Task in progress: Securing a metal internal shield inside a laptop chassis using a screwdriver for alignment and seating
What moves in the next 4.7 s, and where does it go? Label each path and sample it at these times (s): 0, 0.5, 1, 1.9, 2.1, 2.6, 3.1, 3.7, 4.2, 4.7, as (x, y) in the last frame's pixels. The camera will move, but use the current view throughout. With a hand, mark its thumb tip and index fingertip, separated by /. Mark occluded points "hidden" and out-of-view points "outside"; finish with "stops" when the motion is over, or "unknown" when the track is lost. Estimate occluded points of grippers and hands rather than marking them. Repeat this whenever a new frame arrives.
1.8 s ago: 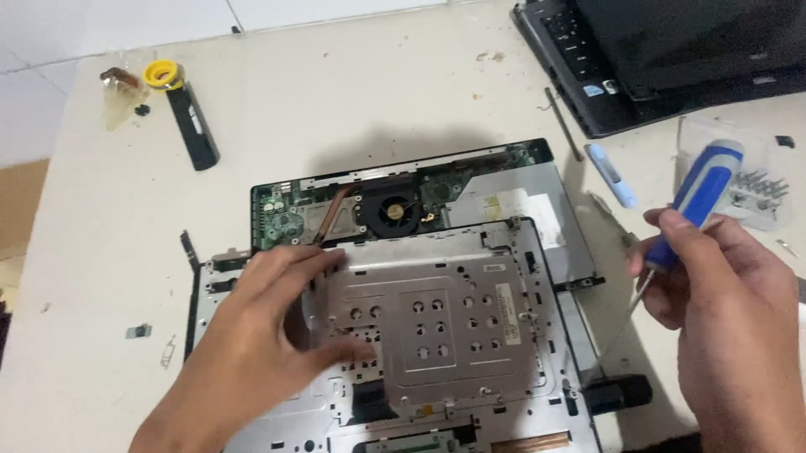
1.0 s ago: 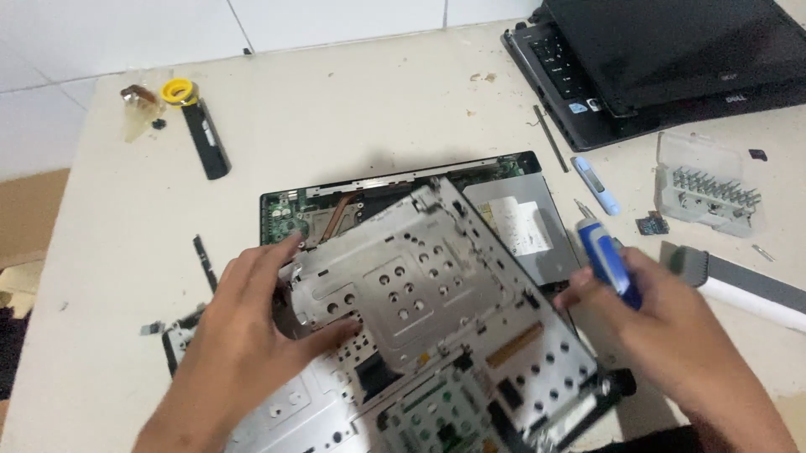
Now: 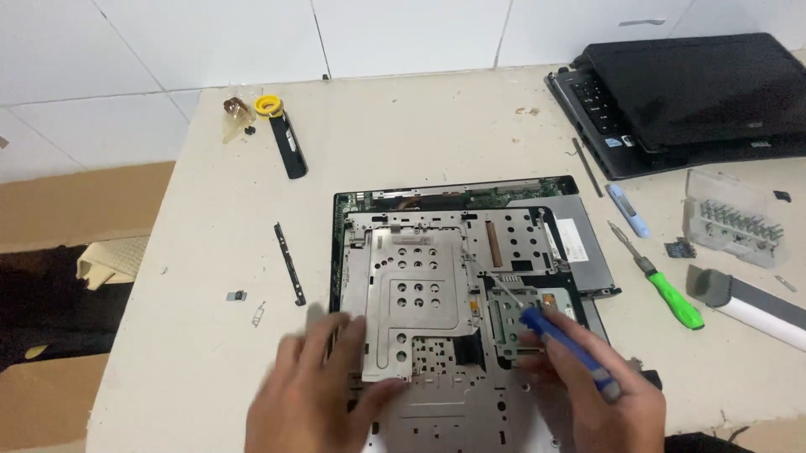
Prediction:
blue and grey screwdriver: (533, 318) (528, 293) (515, 300) (516, 284) (514, 289) (507, 286) (514, 285) (508, 285) (497, 276) (487, 293)
perforated metal shield plate: (413, 287) (422, 274) (425, 271) stops
laptop top case with metal underside: (476, 365) (481, 333) (476, 325) stops
left hand: (407, 386)/(360, 317) (419, 381)/(410, 310) (423, 379)/(416, 305) (428, 375)/(412, 310) (431, 375)/(415, 310) (427, 374)/(411, 310) (422, 379)/(412, 312) (420, 381)/(409, 311) (422, 381)/(410, 313) (416, 374)/(415, 311)
right hand: (558, 299)/(559, 263) (543, 324)/(542, 292) (529, 328)/(526, 297) (527, 314)/(528, 283) (526, 311)/(526, 281) (522, 304)/(523, 276) (528, 307)/(525, 282) (519, 305)/(524, 281) (496, 295)/(508, 262) (482, 321)/(498, 283)

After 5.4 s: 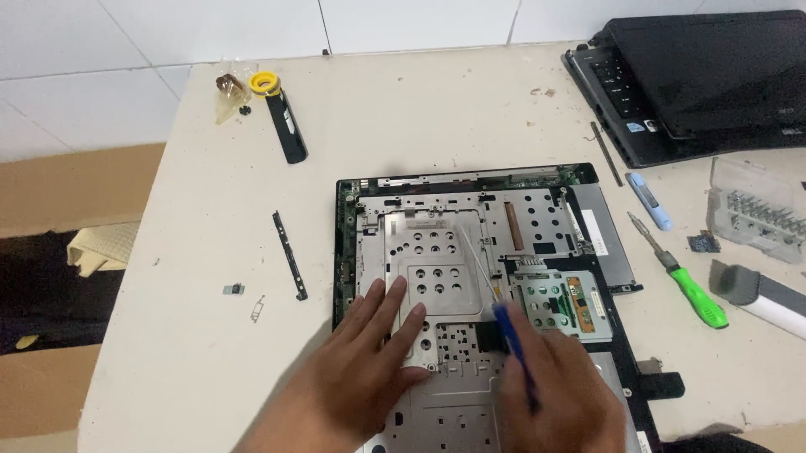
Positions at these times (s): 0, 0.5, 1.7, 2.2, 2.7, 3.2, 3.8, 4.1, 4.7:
blue and grey screwdriver: (501, 312) (624, 366) (568, 412) (608, 445) (578, 434) (568, 435) (557, 431) (552, 430) (609, 417)
left hand: (425, 380)/(420, 312) (441, 378)/(429, 312) (435, 380)/(427, 316) (420, 382)/(420, 325) (386, 390)/(429, 329) (377, 387)/(425, 330) (418, 383)/(424, 328) (423, 383)/(426, 334) (407, 405)/(429, 339)
right hand: (513, 357)/(514, 299) (647, 451)/(651, 364) outside (651, 424)/(652, 439) outside/(595, 436) outside/(584, 435) outside/(579, 430) outside/(574, 429) (640, 442)/(627, 421)

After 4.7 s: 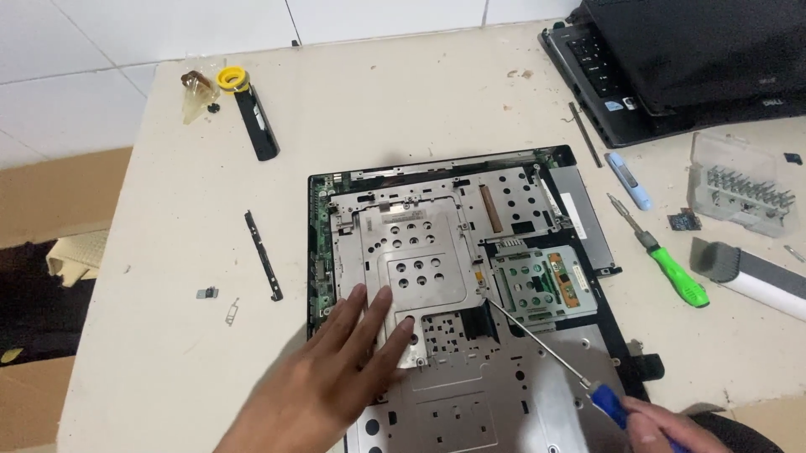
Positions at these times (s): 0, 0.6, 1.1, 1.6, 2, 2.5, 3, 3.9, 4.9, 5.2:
blue and grey screwdriver: (601, 394) (565, 402) (535, 409) (549, 382) (570, 412) (568, 389) (544, 398) (546, 399) (540, 385) (539, 388)
laptop top case with metal underside: (476, 326) (476, 326) (476, 326) (476, 326) (476, 326) (476, 326) (477, 317) (476, 318) (470, 305) (470, 308)
left hand: (391, 393)/(408, 326) (396, 390)/(409, 324) (389, 376)/(404, 321) (395, 373)/(409, 321) (395, 380)/(414, 319) (394, 375)/(409, 325) (394, 369)/(408, 321) (375, 364)/(406, 334) (377, 348)/(406, 312) (383, 363)/(405, 319)

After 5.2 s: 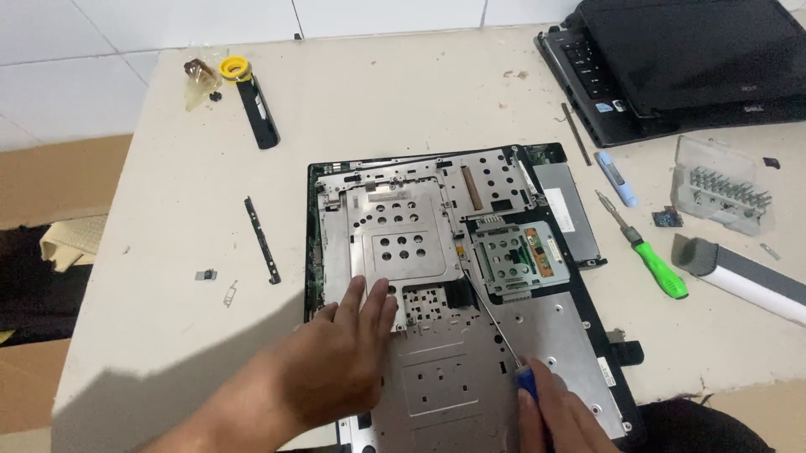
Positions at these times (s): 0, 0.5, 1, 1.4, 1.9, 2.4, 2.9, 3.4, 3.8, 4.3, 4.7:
blue and grey screwdriver: (524, 376) (527, 378) (612, 367) (516, 248) (486, 244) (498, 243) (512, 245) (501, 243) (494, 240) (488, 239) (534, 216)
perforated metal shield plate: (397, 235) (391, 268) (392, 248) (396, 237) (395, 231) (397, 244) (396, 250) (395, 237) (392, 237) (390, 237) (413, 232)
left hand: (374, 349)/(396, 307) (385, 406)/(387, 337) (379, 370)/(388, 318) (384, 340)/(398, 304) (389, 329)/(392, 296) (409, 364)/(400, 316) (427, 397)/(399, 329) (383, 350)/(344, 291) (381, 344)/(291, 264) (379, 354)/(299, 262) (391, 368)/(316, 266)
right hand: (522, 397)/(525, 357) (521, 394)/(527, 352) (526, 358)/(504, 389) (474, 269)/(474, 252) (453, 267)/(459, 247) (451, 265)/(457, 233) (457, 269)/(460, 238) (456, 263)/(459, 233) (451, 260)/(454, 229) (451, 262)/(454, 232) (491, 239)/(488, 213)

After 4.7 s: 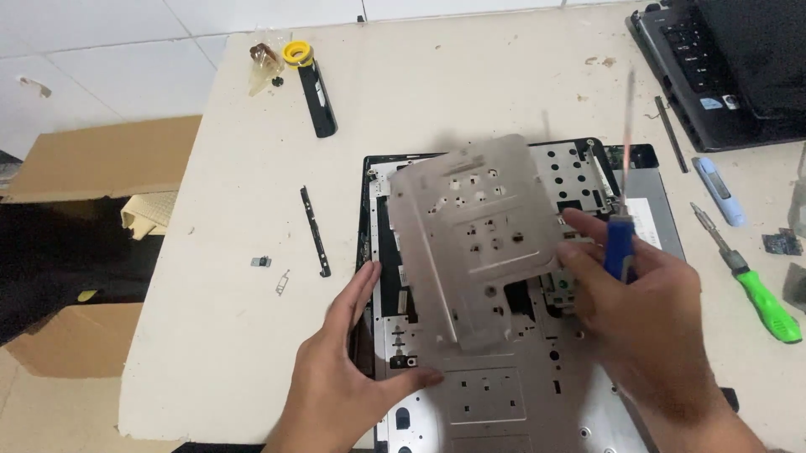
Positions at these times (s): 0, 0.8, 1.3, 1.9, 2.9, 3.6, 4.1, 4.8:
blue and grey screwdriver: (621, 226) (609, 230) (587, 232) (569, 236) (555, 230) (546, 235) (542, 233) (560, 227)
perforated metal shield plate: (474, 233) (477, 210) (463, 216) (455, 222) (450, 228) (455, 223) stops
left hand: (440, 377)/(368, 261) (437, 373)/(381, 270) (417, 347)/(385, 273) (391, 306)/(381, 276) (395, 309)/(381, 277) (389, 318)/(410, 273) (388, 311)/(407, 273) (385, 315)/(410, 283)
right hand: (564, 249)/(562, 218) (552, 247)/(547, 229) (538, 251)/(533, 228) (523, 254)/(526, 234) (516, 246)/(517, 237) (504, 258)/(524, 230) (504, 255)/(524, 226) (517, 241)/(529, 239)

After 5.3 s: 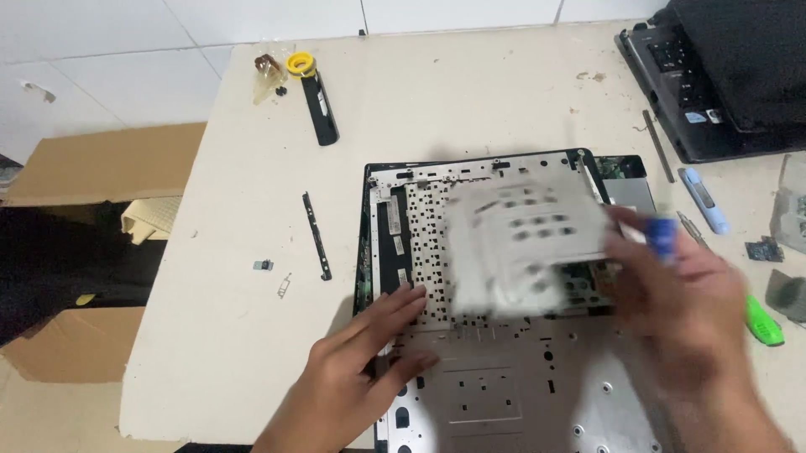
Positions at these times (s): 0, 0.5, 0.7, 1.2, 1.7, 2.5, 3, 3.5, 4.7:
blue and grey screwdriver: (660, 235) outside (805, 267) hidden hidden (755, 305) (748, 307) (746, 311) (789, 294)
perforated metal shield plate: (526, 242) (728, 165) (740, 168) hidden hidden (713, 161) (719, 161) (717, 152) (740, 157)
left hand: (429, 363)/(426, 306) (439, 378)/(400, 276) (439, 370)/(389, 276) (394, 399)/(312, 240) (398, 450)/(374, 308) (424, 439)/(399, 325) (424, 444)/(405, 322) (384, 332)/(402, 322) (439, 375)/(408, 322)
right hand: (618, 240)/(611, 213) (796, 228)/outside (796, 234)/outside unknown

